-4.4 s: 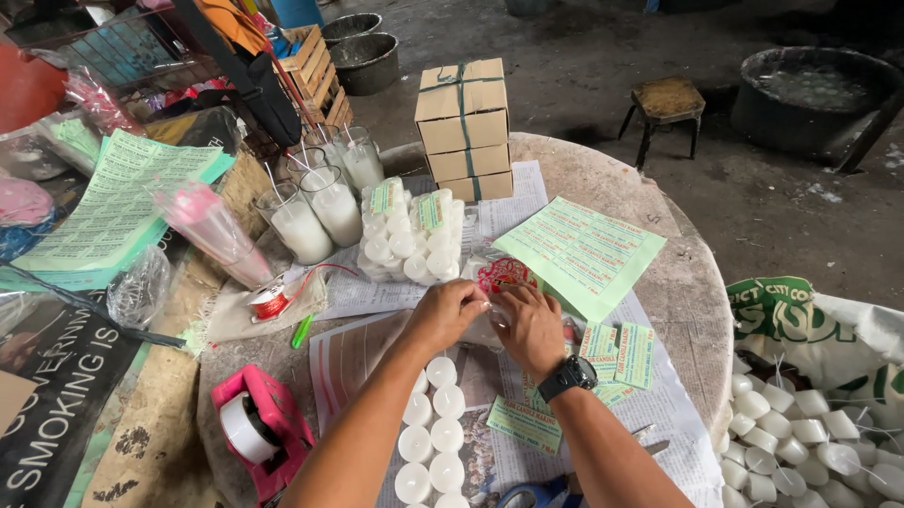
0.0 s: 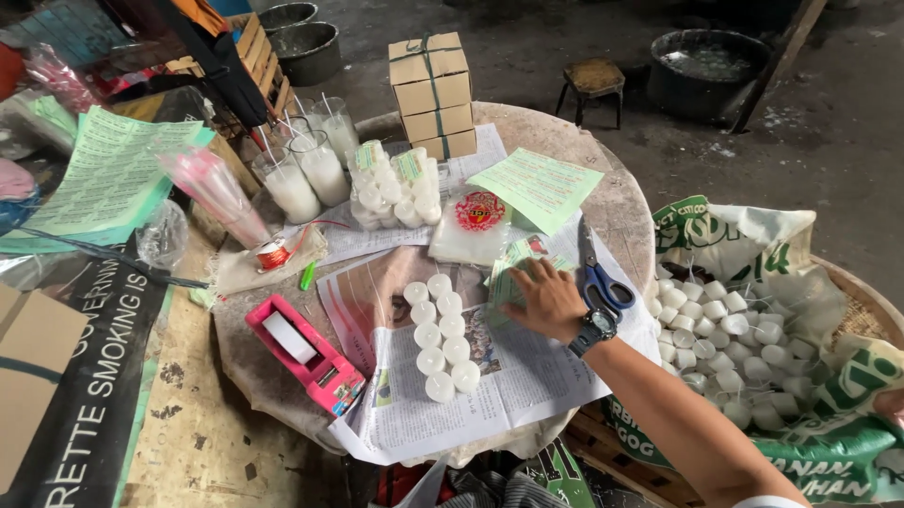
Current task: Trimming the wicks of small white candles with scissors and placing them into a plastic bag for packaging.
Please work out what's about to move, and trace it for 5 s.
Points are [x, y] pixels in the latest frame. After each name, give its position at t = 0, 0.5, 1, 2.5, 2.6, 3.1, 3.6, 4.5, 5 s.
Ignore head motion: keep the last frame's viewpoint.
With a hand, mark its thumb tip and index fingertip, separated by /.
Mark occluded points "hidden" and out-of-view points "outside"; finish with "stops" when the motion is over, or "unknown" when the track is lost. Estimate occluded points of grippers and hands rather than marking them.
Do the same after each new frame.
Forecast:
clear plastic bag: hidden hidden outside [473, 427] [483, 409] [470, 440] [470, 431] [509, 371] [490, 361]
right hand: [503, 307]/[508, 270] [523, 307]/[520, 277] outside [506, 463]/[474, 420] [497, 462]/[474, 422] [497, 454]/[474, 422] [517, 442]/[488, 421] [522, 393]/[516, 354] [511, 390]/[513, 384]

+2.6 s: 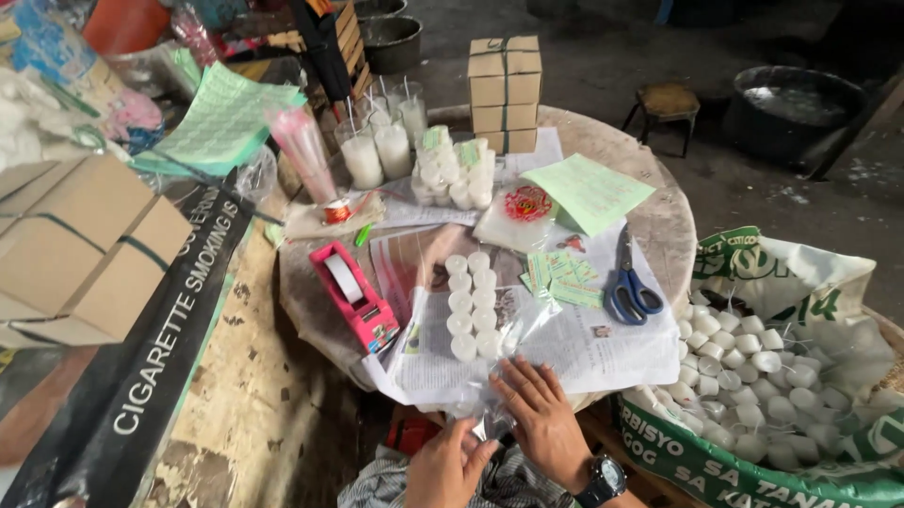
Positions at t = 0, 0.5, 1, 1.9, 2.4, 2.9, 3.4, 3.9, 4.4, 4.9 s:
clear plastic bag: [501, 370] [487, 387] [488, 382] [531, 340] [515, 334] [529, 349] [528, 332] stops
small white candle: [463, 347] [463, 347] [463, 347] [464, 345] [464, 343] [504, 357] [529, 342] [509, 333] [477, 317] [477, 317]
left hand: [493, 438]/[477, 423] [447, 428]/[431, 391] [461, 414]/[446, 398] [506, 329]/[508, 334] [477, 361]/[458, 339] [515, 377]/[497, 352] [526, 369]/[523, 342] [531, 366]/[515, 330] [503, 357]/[482, 333] [486, 350]/[470, 334]
right hand: [506, 416]/[492, 375] [507, 408]/[492, 376] [527, 403]/[505, 378] [539, 362]/[541, 325] [530, 363]/[532, 358] [540, 351]/[536, 352] [547, 343]/[542, 338] [543, 351]/[539, 343] [540, 348]/[541, 344] [543, 342]/[534, 333]

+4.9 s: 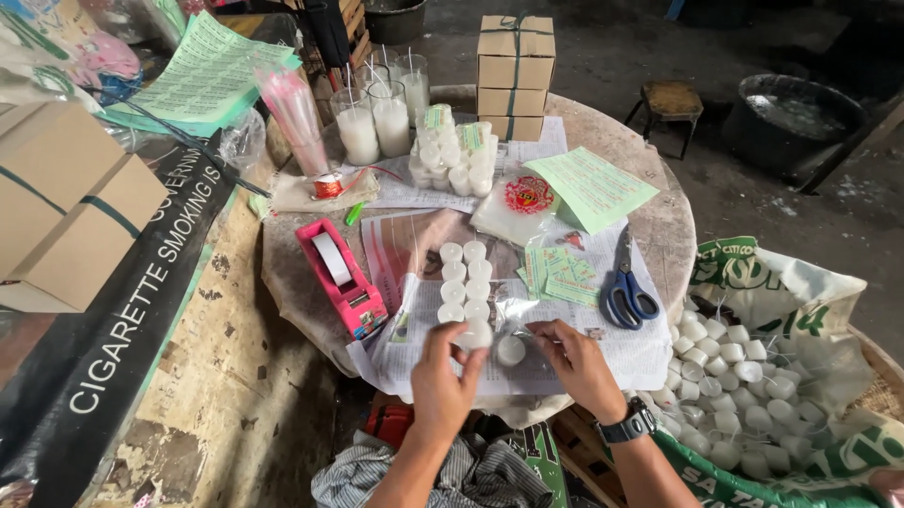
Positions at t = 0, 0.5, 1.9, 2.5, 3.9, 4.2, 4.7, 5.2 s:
small white candle: [475, 336] hidden [524, 341] [526, 337] hidden hidden [528, 319] [528, 319]
small white candle: [451, 313] [451, 313] [451, 313] [451, 315] [503, 328] stops
small white candle: [476, 310] [476, 310] [476, 310] [476, 310] [476, 310] [476, 310] [477, 310] [525, 362]
left hand: [480, 348]/[464, 329] [530, 376]/[520, 363] [516, 356]/[496, 343] [463, 329]/[444, 306] [483, 355]/[483, 360] [490, 359]/[491, 360] [484, 322]/[472, 307] [530, 375]/[518, 370]
right hand: [539, 343]/[530, 332] [535, 350]/[527, 343] [540, 372]/[538, 368] [526, 355]/[537, 324] [514, 343]/[530, 318] [533, 341]/[540, 310] [534, 348]/[548, 317] [543, 348]/[539, 335]

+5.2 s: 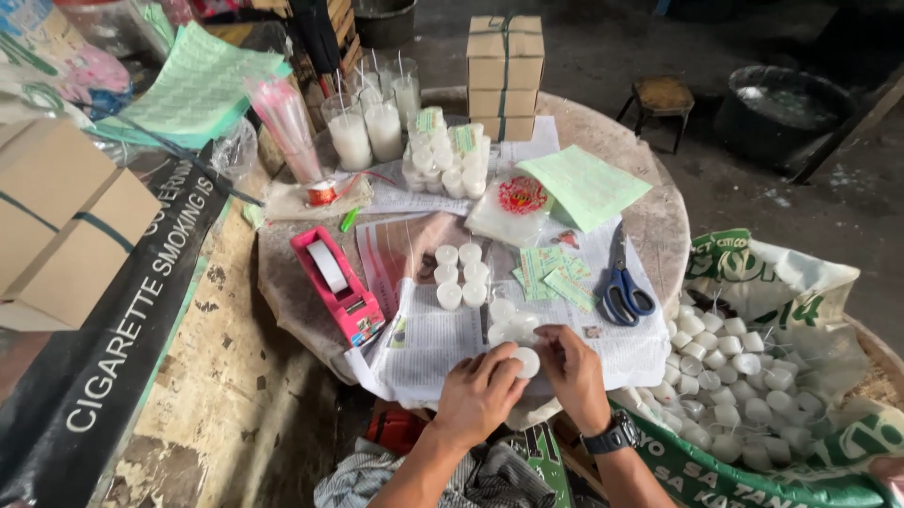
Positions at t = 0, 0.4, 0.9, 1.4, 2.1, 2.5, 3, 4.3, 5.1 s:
clear plastic bag: [514, 330] [516, 326] [518, 331] [514, 332] [507, 320] [514, 322] [520, 319] [509, 320] [511, 307]
small white candle: [524, 363] [524, 354] [533, 321] stops
left hand: [529, 375]/[516, 371] [525, 366]/[522, 352] [508, 351]/[494, 337] [500, 351]/[486, 339] [489, 345]/[479, 326] [498, 340]/[482, 326] [497, 338]/[486, 324] [488, 336]/[481, 330] [497, 328]/[488, 323]
right hand: [541, 348]/[537, 335] [545, 346]/[534, 341] [545, 340]/[541, 349] [535, 359]/[535, 345] [517, 355]/[517, 357] [521, 356]/[520, 356] [525, 354]/[526, 357] [517, 356]/[532, 327] [529, 336]/[538, 326]

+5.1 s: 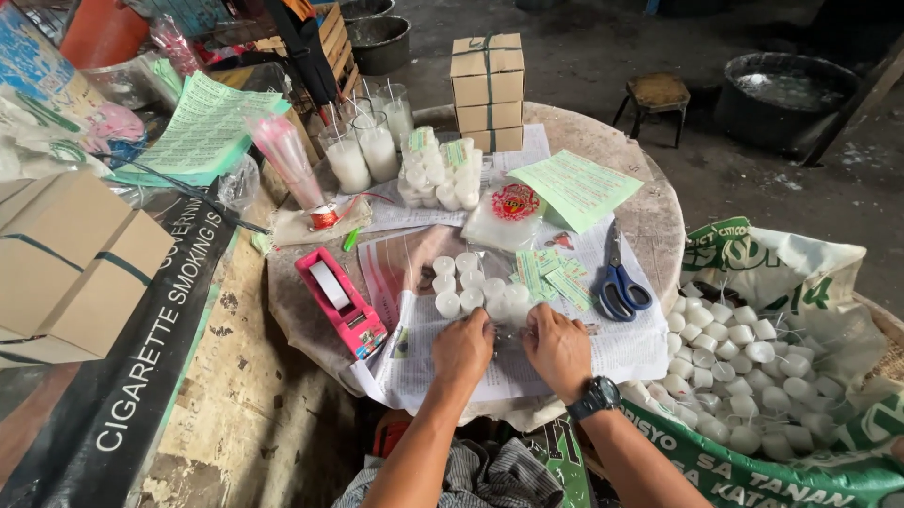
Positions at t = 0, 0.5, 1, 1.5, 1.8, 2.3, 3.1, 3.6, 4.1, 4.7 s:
small white candle: [448, 303] [444, 301] [494, 354] [494, 341] [493, 343] [490, 327] [485, 325] stops
small white candle: [472, 299] [472, 299] [472, 299] [472, 299] [472, 299] [472, 299] [484, 322] [507, 340] [511, 334] [513, 327]
left hand: [494, 332]/[486, 328] [453, 313]/[432, 281] [506, 364]/[492, 339] [499, 356]/[496, 338] [503, 360]/[475, 331] [487, 343]/[477, 324] [488, 338]/[470, 325] [504, 353]/[498, 344] [492, 339]/[467, 316] [458, 304]/[444, 297]
right hand: [528, 338]/[535, 327] [519, 345]/[527, 322] [510, 336]/[509, 320] [514, 339]/[505, 322] [510, 340]/[503, 318] [515, 342]/[507, 339] [525, 338]/[515, 333] [529, 342]/[512, 328] [507, 347]/[525, 327] [514, 340]/[524, 337]

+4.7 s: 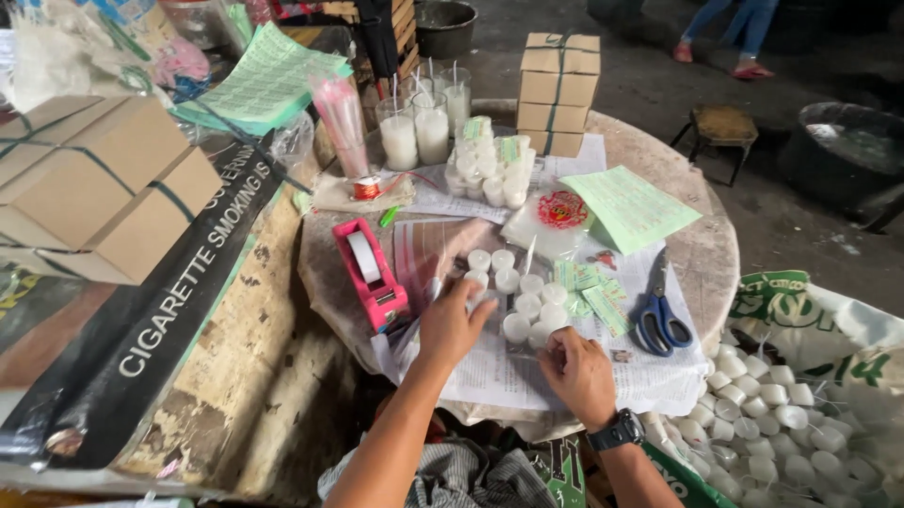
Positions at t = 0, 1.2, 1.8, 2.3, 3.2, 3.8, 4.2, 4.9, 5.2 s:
clear plastic bag: [537, 316] [527, 316] [524, 319] [519, 312] [524, 315] [531, 311] [534, 316] stops
small white candle: [475, 281] [522, 373] [502, 352] [503, 345] hidden hidden hidden hidden hidden
small white candle: [507, 279] [507, 279] [507, 279] [507, 279] [498, 279] [494, 299] [538, 388] [540, 371] [541, 365]
left hand: [493, 302]/[479, 292] [523, 384]/[522, 356] [490, 345]/[483, 327] [482, 347]/[479, 354] [490, 288]/[493, 272] [502, 317]/[490, 289] [541, 407]/[537, 376] [531, 371]/[530, 362] [527, 367]/[504, 352]
right hand: [541, 349]/[553, 349] [537, 351]/[534, 330] [522, 364]/[535, 325] [505, 358]/[522, 331] [521, 350]/[536, 324] [526, 350]/[540, 325] [554, 355]/[551, 345] [556, 364]/[541, 354] [572, 368]/[569, 353]

